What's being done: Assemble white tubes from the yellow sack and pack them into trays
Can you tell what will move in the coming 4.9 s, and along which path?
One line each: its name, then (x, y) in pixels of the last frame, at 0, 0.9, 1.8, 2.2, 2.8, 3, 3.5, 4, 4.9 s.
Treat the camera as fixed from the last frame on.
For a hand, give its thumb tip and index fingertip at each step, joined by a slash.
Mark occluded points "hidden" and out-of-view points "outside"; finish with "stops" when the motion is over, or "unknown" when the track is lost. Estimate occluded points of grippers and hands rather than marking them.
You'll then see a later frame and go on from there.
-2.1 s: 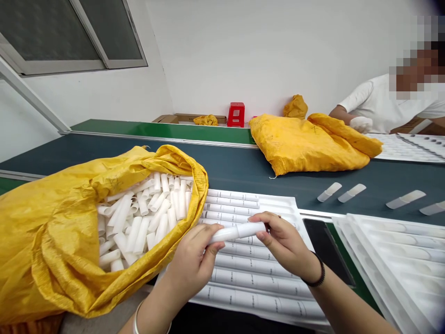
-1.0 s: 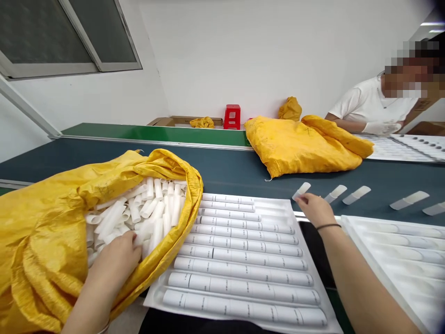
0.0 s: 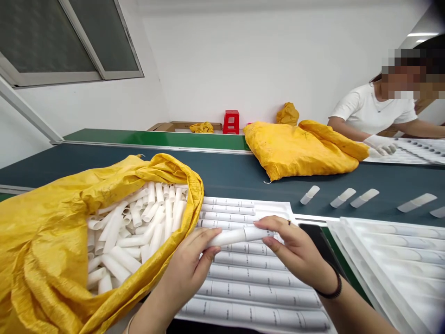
white printed tube: (256, 233) (249, 237) (246, 234) (246, 234) (240, 237) (240, 236) (251, 306) (288, 248) (254, 247)
plain white inner tube: (226, 238) (228, 242) (225, 240) (227, 240) (224, 241) (224, 241) (234, 318) (219, 254) (234, 250)
left hand: (216, 249)/(223, 233) (218, 249)/(228, 235) (221, 248)/(227, 236) (222, 248)/(228, 234) (222, 245)/(231, 236) (220, 245)/(226, 236) (238, 329)/(237, 328) (216, 269)/(222, 250) (237, 258)/(241, 246)
right hand: (265, 240)/(255, 227) (255, 238)/(248, 233) (254, 234)/(246, 229) (253, 230)/(246, 230) (244, 228)/(250, 243) (247, 231)/(242, 236) (256, 318)/(249, 301) (289, 250)/(284, 245) (263, 246)/(255, 235)

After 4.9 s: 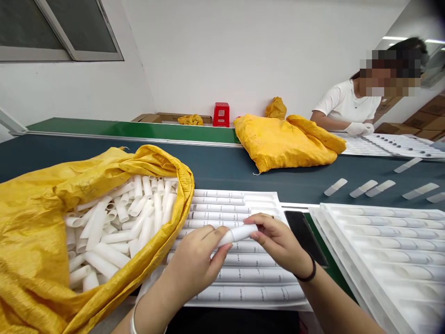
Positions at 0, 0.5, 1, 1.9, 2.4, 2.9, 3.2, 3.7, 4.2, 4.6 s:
white printed tube: (243, 232) (237, 243) (293, 183) (301, 184) stops
plain white inner tube: (224, 238) (221, 248) hidden hidden hidden hidden hidden hidden hidden hidden
plain white inner tube: hidden hidden (133, 235) (215, 227) (220, 236) (218, 233) (216, 237) (222, 245) hidden hidden
plain white inner tube: hidden hidden hidden hidden hidden hidden hidden hidden (139, 232) (190, 221)
left hand: (227, 245)/(231, 234) (227, 255)/(227, 218) (132, 237)/(133, 229) (209, 238)/(215, 225) (210, 245)/(223, 227) (215, 243)/(221, 225) (221, 243)/(225, 231) (229, 254)/(233, 226) (137, 230)/(135, 221) (191, 227)/(192, 216)
right hand: (252, 232)/(244, 223) (237, 247)/(231, 236) (285, 192)/(290, 198) (248, 231)/(243, 218) (250, 235)/(242, 224) (249, 228)/(240, 220) (246, 233)/(238, 223) (234, 250)/(227, 239) (280, 188)/(286, 195) (263, 219)/(260, 215)

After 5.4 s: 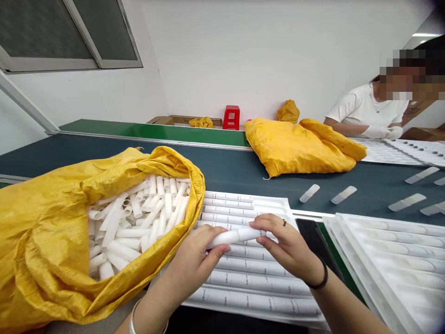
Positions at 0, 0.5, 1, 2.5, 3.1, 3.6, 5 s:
white printed tube: (252, 233) (248, 234) (283, 188) (327, 193) stops
white printed tube: hidden hidden hidden (245, 220) (239, 232) (297, 188) (304, 191)
plain white inner tube: hidden hidden hidden (222, 226) (218, 240) hidden hidden
left hand: (228, 246)/(231, 235) (228, 245)/(232, 232) (173, 221)/(172, 208) (226, 233)/(230, 215) (222, 245)/(225, 235) unknown
right hand: (261, 238)/(250, 227) (254, 236)/(246, 228) (275, 195)/(275, 192) (253, 226)/(242, 215) (244, 233)/(236, 223) (288, 186)/(291, 189) (249, 231)/(239, 221)

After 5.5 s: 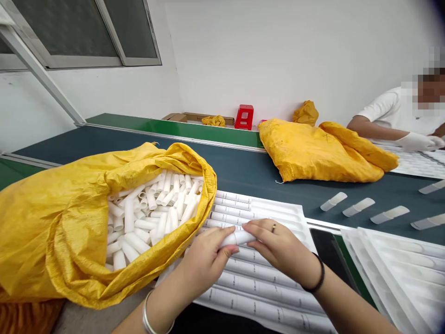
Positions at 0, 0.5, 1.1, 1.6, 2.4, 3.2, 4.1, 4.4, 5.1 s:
white printed tube: (245, 236) (315, 200) (343, 201) (424, 206) stops
white printed tube: hidden hidden (261, 209) (255, 231) (256, 229) (252, 229) (306, 191) (321, 198) (348, 199)
plain white inner tube: hidden (164, 218) (187, 214) (229, 234) (238, 230) (235, 232) hidden hidden hidden
plain white inner tube: hidden hidden hidden hidden hidden hidden hidden (175, 214) (232, 224)
left hand: (237, 249)/(237, 227) (162, 224)/(162, 220) (192, 218)/(190, 207) (232, 243)/(239, 217) (230, 236)/(243, 223) (238, 240)/(242, 222) (189, 213)/(189, 205) (176, 215)/(177, 212) (233, 232)/(240, 217)
right hand: (251, 237)/(243, 228) (305, 198)/(315, 210) (266, 217)/(262, 211) (264, 239)/(252, 227) (261, 226)/(253, 227) (259, 229)/(251, 223) (294, 194)/(293, 197) (309, 199)/(309, 204) (265, 229)/(255, 218)

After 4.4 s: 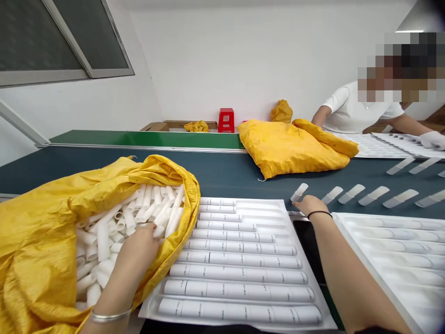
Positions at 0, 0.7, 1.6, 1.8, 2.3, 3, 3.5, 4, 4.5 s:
white printed tube: (299, 192) (313, 193) stops
white printed tube: hidden hidden (199, 241) (231, 239) (302, 182) (301, 189) stops
plain white inner tube: (157, 232) (211, 235) (217, 240) (218, 250) hidden hidden hidden hidden hidden
white printed tube: hidden hidden hidden hidden hidden (263, 238) (244, 239) (247, 239) (241, 254)
plain white inner tube: hidden hidden hidden hidden hidden (191, 225) (224, 243) (222, 246) (224, 260)
left hand: (157, 233)/(159, 229) (213, 243)/(219, 226) (217, 249)/(220, 230) (221, 257)/(224, 225) (162, 216)/(154, 204) (192, 229)/(193, 218) (225, 253)/(232, 237) (225, 253)/(229, 241) (230, 266)/(238, 239)
right hand: (288, 195)/(289, 199) (244, 234)/(233, 224) (242, 237)/(233, 225) (243, 256)/(231, 240) (287, 184)/(286, 184) (272, 239)/(269, 241) (252, 248)/(238, 238) (250, 243)/(243, 232) (241, 259)/(234, 247)

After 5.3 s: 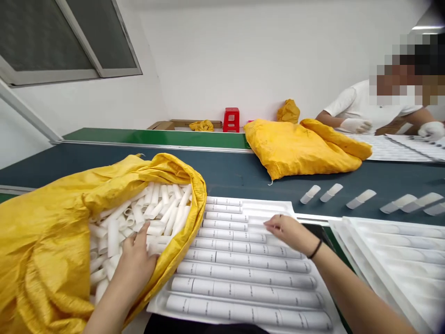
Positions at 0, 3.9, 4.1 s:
white printed tube: (275, 239) (316, 189) (316, 189)

